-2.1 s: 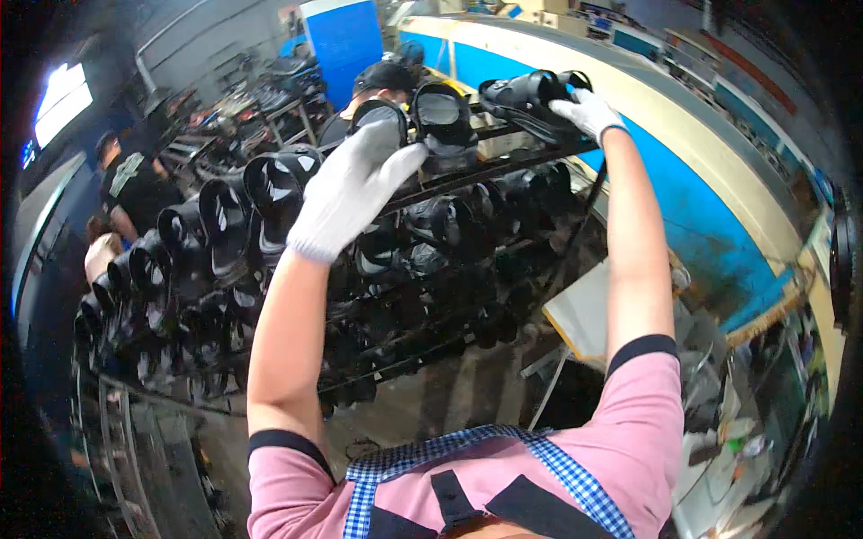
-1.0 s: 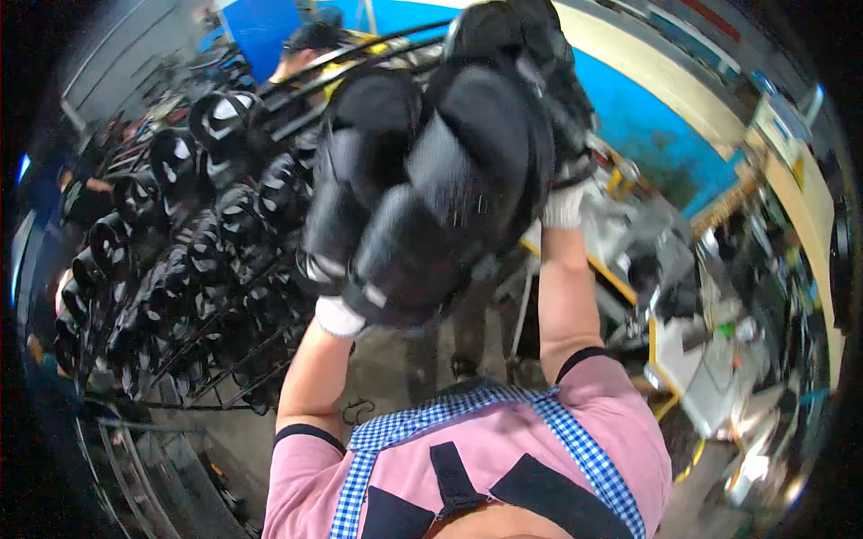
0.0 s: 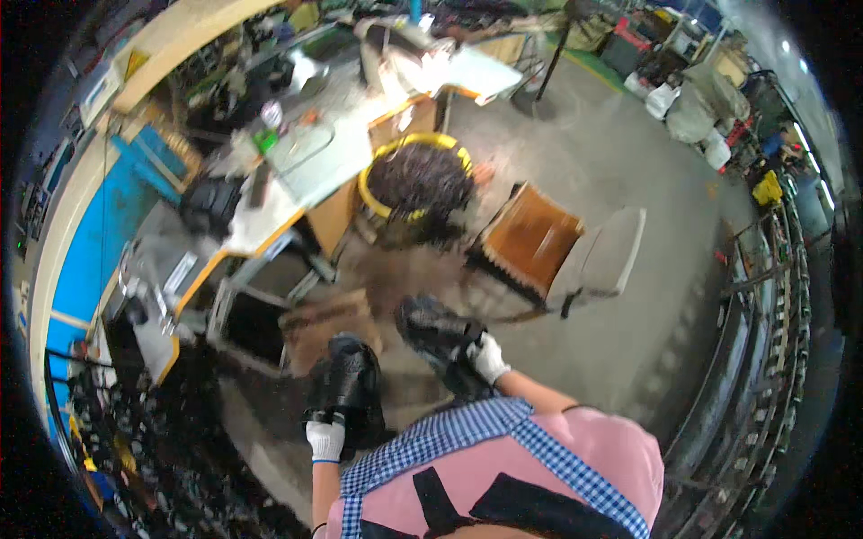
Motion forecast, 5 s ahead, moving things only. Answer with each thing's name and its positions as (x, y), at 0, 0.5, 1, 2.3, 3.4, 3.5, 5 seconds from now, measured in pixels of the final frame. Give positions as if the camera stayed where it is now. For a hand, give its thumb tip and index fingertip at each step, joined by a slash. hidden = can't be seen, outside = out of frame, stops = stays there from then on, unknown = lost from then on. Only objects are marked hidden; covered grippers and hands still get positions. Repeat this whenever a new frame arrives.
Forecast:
black sandal: (329, 387) (411, 237) (430, 148) (450, 67) (469, 133) (468, 132) (452, 108)
black sandal: (357, 384) (442, 237) (460, 153) (468, 63) stops
black sandal: (434, 348) (498, 247) (519, 189) (488, 59) stops
black sandal: (456, 330) (517, 233) (539, 185) (499, 56) stops
left hand: (338, 411)/(333, 415) (417, 254)/(409, 254) (438, 160)/(430, 162) (473, 81)/(459, 76) (443, 145)/(439, 144) (444, 139)/(439, 138) (438, 114)/(415, 117)
right hand: (470, 343)/(467, 339) (523, 251)/(523, 243) (537, 204)/(542, 202) (499, 72)/(503, 63) (495, 128)/(475, 125) (493, 130)/(475, 126) (473, 109)/(462, 96)

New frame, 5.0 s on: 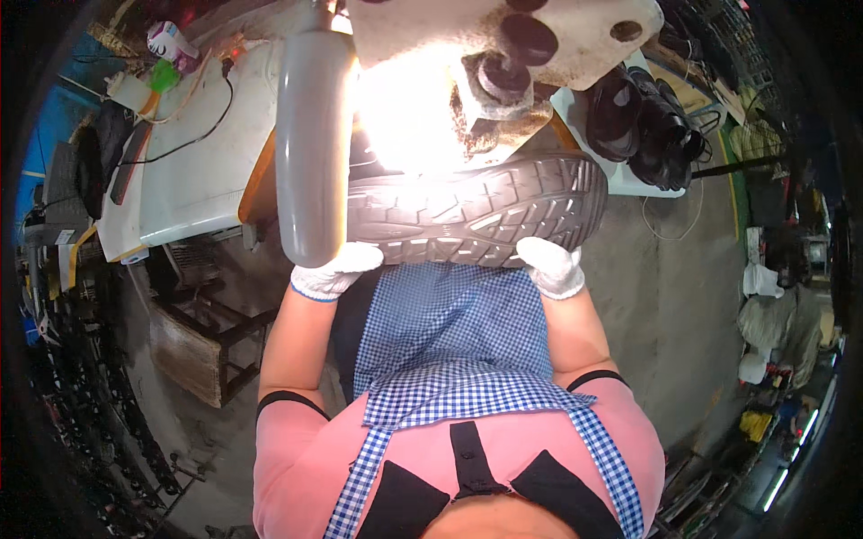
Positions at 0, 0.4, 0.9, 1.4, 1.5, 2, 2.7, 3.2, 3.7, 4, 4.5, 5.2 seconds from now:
black sandal: (465, 212) (404, 210) (367, 229) (412, 240) (414, 240) (428, 232) (427, 223) (457, 221) (431, 216) (388, 210) (420, 208) (495, 209)
left hand: (376, 247)/(369, 166) (301, 245)/(310, 178) (288, 283)/(285, 219) (361, 229)/(370, 190) (375, 214)/(378, 185) (388, 210)/(389, 182) (392, 214)/(377, 167) (360, 214)/(363, 185) (293, 204)/(303, 180) (260, 214)/(274, 190) (415, 220)/(399, 160) (400, 196)/(427, 171)
right hand: (516, 246)/(530, 184) (422, 251)/(422, 205) (393, 266)/(377, 216) (441, 260)/(417, 221) (432, 255)/(407, 207) (460, 238)/(469, 208) (443, 214)/(428, 170) (604, 229)/(530, 148) (453, 241)/(464, 190) (398, 246)/(406, 187) (434, 226)/(429, 190) (599, 202)/(603, 177)

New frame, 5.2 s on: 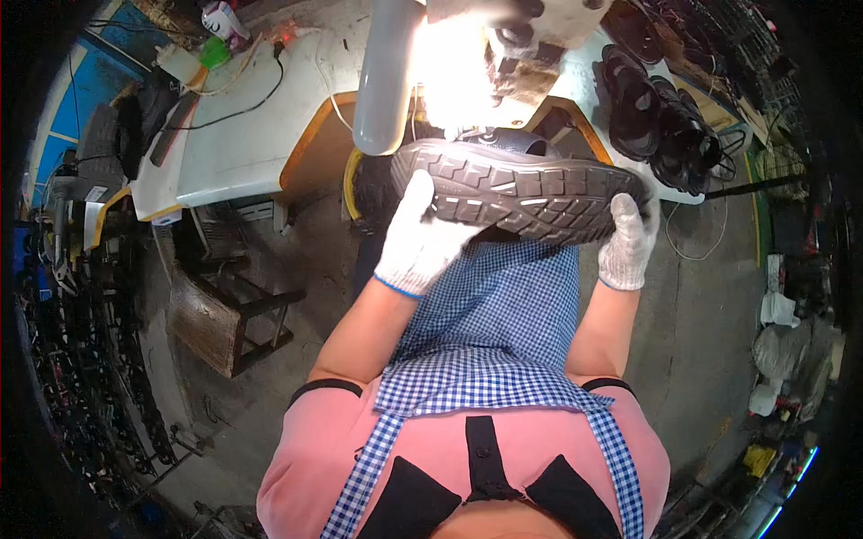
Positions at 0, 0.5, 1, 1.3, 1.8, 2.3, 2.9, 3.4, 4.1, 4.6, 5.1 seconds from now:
black sandal: (519, 193) (419, 247) (223, 119) (224, 126) stops
black sandal: (630, 104) (630, 104) (625, 90) (615, 150) (472, 237) (492, 251) (546, 187) (512, 190) (423, 192) (433, 216) (451, 211)
left hand: (431, 176)/(457, 158) (331, 280)/(328, 252) (229, 183)/(220, 159) (362, 227)/(356, 200) (401, 270)/(403, 227) (390, 228)/(413, 212) (489, 226)/(499, 151) (433, 224)/(453, 161) (320, 248)/(339, 196) (400, 181)/(420, 159) (416, 179)/(429, 159)
right hand: (619, 197)/(623, 176) (562, 190)/(562, 180) (612, 86)/(618, 100) (596, 191)/(585, 191) (547, 257)/(526, 219) (567, 304)/(544, 244) (607, 241)/(589, 204) (573, 253)/(578, 208) (463, 221)/(460, 164) (457, 215)/(421, 174) (460, 218)/(489, 180)

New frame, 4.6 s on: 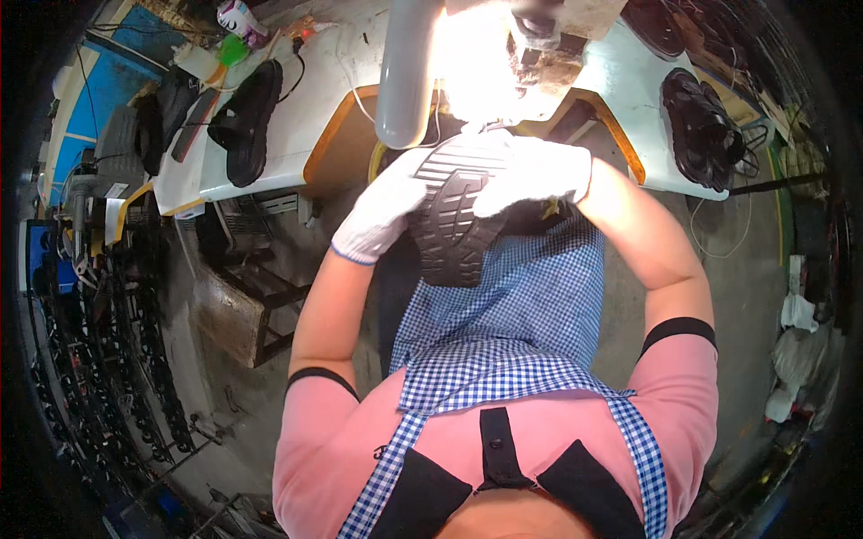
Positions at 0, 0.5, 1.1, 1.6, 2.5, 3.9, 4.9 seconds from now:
black sandal: (458, 206) (476, 201) (504, 174) (509, 176) (435, 179) (527, 213) (293, 107)
black sandal: (692, 128) (692, 128) (692, 128) (692, 128) (692, 128) (692, 128) (673, 130)
left hand: (425, 172)/(444, 149) (441, 170)/(454, 149) (482, 163)/(462, 132) (426, 161)/(413, 137) (331, 153)/(341, 134) (477, 224)/(441, 180) (332, 190)/(333, 157)
right hand: (482, 205)/(446, 164) (485, 208)/(513, 170) (528, 157)/(508, 137) (636, 159)/(609, 123) (453, 214)/(462, 159) (622, 222)/(614, 199) (688, 157)/(679, 143)

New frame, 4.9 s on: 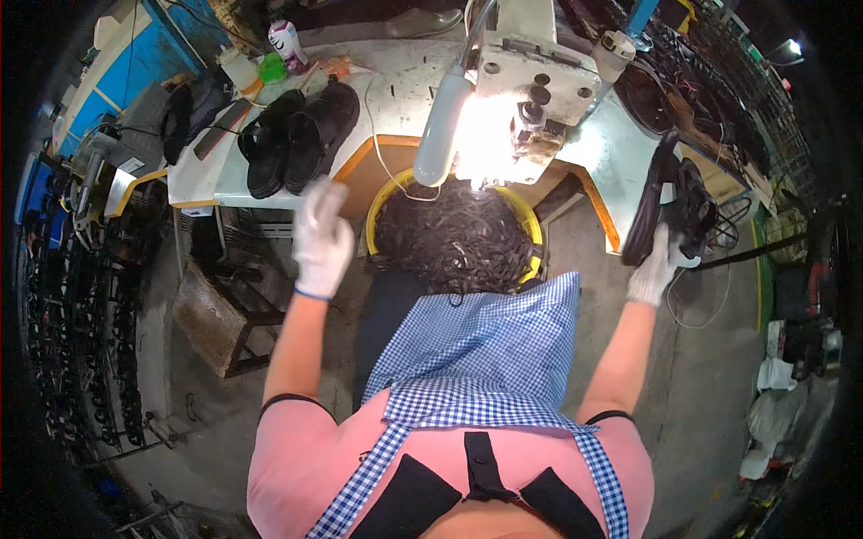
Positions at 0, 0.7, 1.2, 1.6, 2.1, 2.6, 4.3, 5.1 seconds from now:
black sandal: (653, 199) (495, 292) (501, 283) (553, 245) (570, 245) (539, 247) (478, 243) (494, 248)
left hand: (340, 223)/(349, 191) (429, 314)/(437, 271) (424, 289)/(458, 243) (521, 278)/(543, 215) (529, 288)/(546, 224) (468, 283)/(488, 217) (452, 225)/(459, 208) (469, 226)/(468, 201)
right hand: (665, 224)/(659, 213) (544, 294)/(535, 268) (540, 333)/(554, 284) (606, 287)/(594, 256) (626, 283)/(619, 244) (580, 291)/(597, 248) (492, 262)/(495, 213) (512, 255)/(516, 211)

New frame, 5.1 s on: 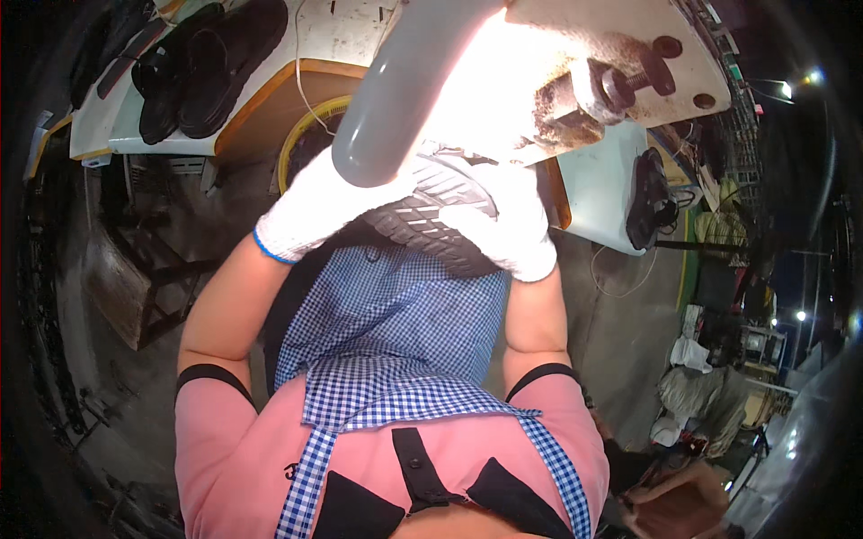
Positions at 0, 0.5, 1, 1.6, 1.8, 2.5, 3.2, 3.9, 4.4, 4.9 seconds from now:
black sandal: (431, 213) (445, 211) (423, 207) (381, 187) (410, 177) (481, 208) (556, 135) (566, 120) stops
black sandal: (650, 198) (650, 198) (650, 198) (650, 198) (650, 198) (650, 198) (655, 179) (487, 245) (413, 254) (458, 235)
left hand: (402, 182)/(404, 149) (376, 175)/(380, 150) (295, 168)/(306, 145) (258, 151)/(273, 131) (418, 205)/(420, 147) (407, 183)/(428, 168) (528, 186)/(557, 162) (385, 259)/(393, 223) (294, 233)/(326, 211) (399, 268)/(422, 195)
right hand: (449, 219)/(462, 168) (576, 197)/(519, 145) (449, 248)/(478, 185) (391, 218)/(408, 156) (421, 206)/(419, 160) (580, 233)/(587, 213) (633, 181)/(645, 190) (443, 301)/(436, 271) (476, 290)/(461, 240) (522, 277)/(510, 241)

